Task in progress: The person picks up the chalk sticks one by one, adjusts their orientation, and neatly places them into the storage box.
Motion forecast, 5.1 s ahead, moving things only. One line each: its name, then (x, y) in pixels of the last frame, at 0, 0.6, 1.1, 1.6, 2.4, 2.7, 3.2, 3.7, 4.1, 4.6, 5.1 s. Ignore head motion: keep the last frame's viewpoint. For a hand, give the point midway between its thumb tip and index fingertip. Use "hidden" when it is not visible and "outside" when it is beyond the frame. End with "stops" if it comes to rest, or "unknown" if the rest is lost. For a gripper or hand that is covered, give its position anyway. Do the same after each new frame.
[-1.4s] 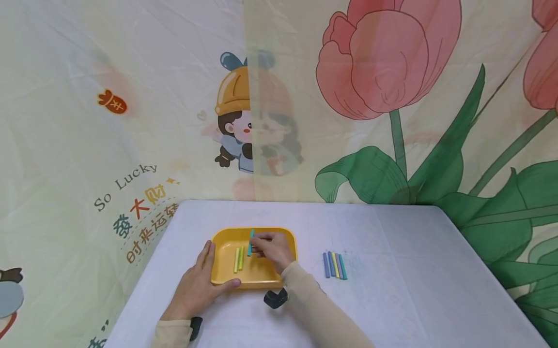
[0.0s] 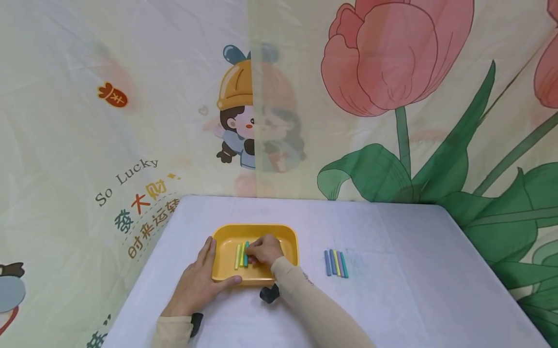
right hand: (244, 253) (244, 255) (245, 252) (251, 250) (272, 244) (281, 243) (297, 243) (320, 246) (331, 247) (344, 254) (345, 262)

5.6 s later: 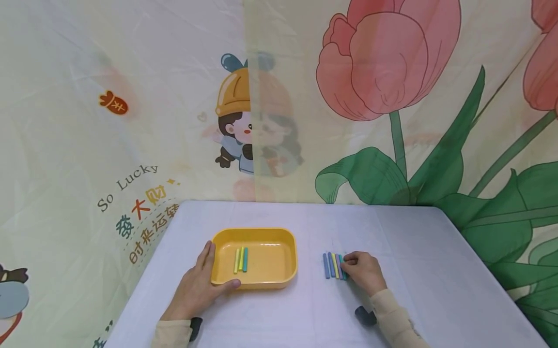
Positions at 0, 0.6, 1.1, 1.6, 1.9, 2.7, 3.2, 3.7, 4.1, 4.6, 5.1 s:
teal chalk stick: (344, 268) (343, 265) (342, 264) (333, 260) (324, 260) (297, 259) (287, 252) (270, 243) (260, 245) (254, 245) (249, 256)
right hand: (343, 266) (342, 264) (342, 262) (333, 259) (324, 258) (295, 254) (284, 247) (268, 239) (259, 240) (252, 242) (246, 254)

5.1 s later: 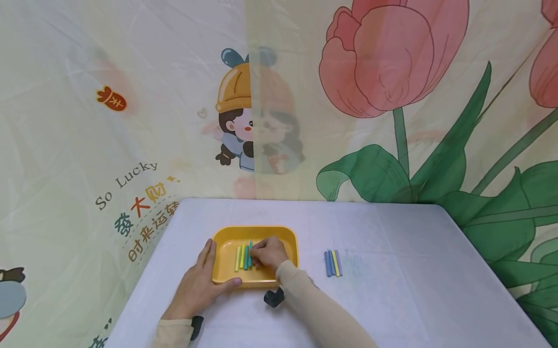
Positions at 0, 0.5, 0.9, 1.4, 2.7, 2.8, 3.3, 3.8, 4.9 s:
right hand: (247, 253) (247, 257) (247, 256) (258, 254) (337, 251) (338, 254) (339, 259) (339, 258) (339, 254)

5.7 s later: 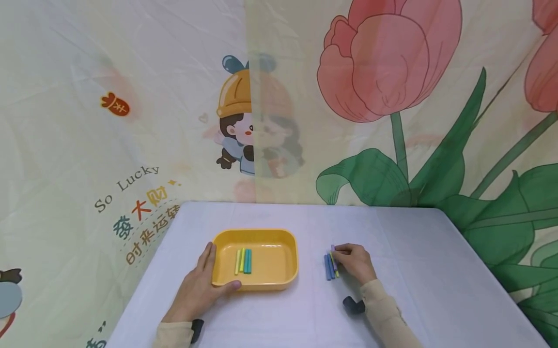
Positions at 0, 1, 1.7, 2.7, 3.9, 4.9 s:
purple chalk stick: (334, 257) (302, 257) (278, 248) (255, 254) (253, 260) (254, 261)
right hand: (333, 254) (299, 251) (275, 242) (252, 251) (251, 255) (275, 242)

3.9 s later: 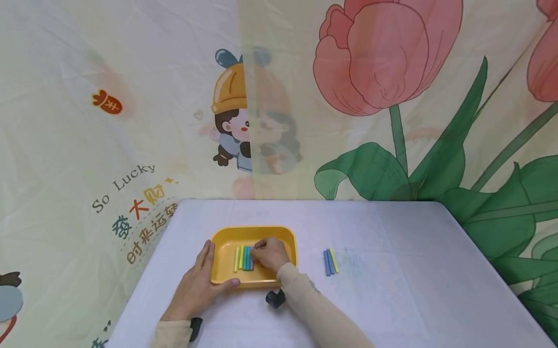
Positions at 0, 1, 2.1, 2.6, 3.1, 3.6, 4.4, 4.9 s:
right hand: (249, 252) (273, 239) (331, 247) (333, 255) (333, 255) (332, 252) stops

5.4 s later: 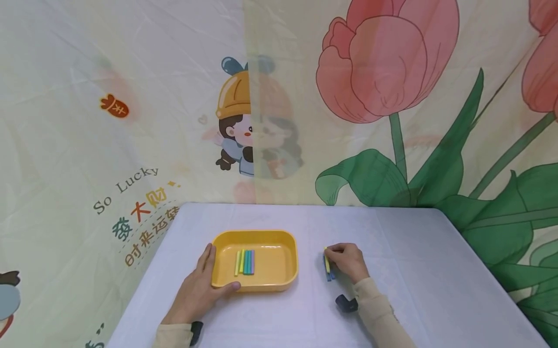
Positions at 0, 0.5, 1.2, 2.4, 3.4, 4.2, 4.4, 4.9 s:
yellow chalk stick: (327, 260) (311, 256) (286, 246) (260, 247) (257, 261) stops
right hand: (326, 253) (308, 245) (284, 236) (259, 240) (254, 254) (254, 253) (256, 253) (262, 253)

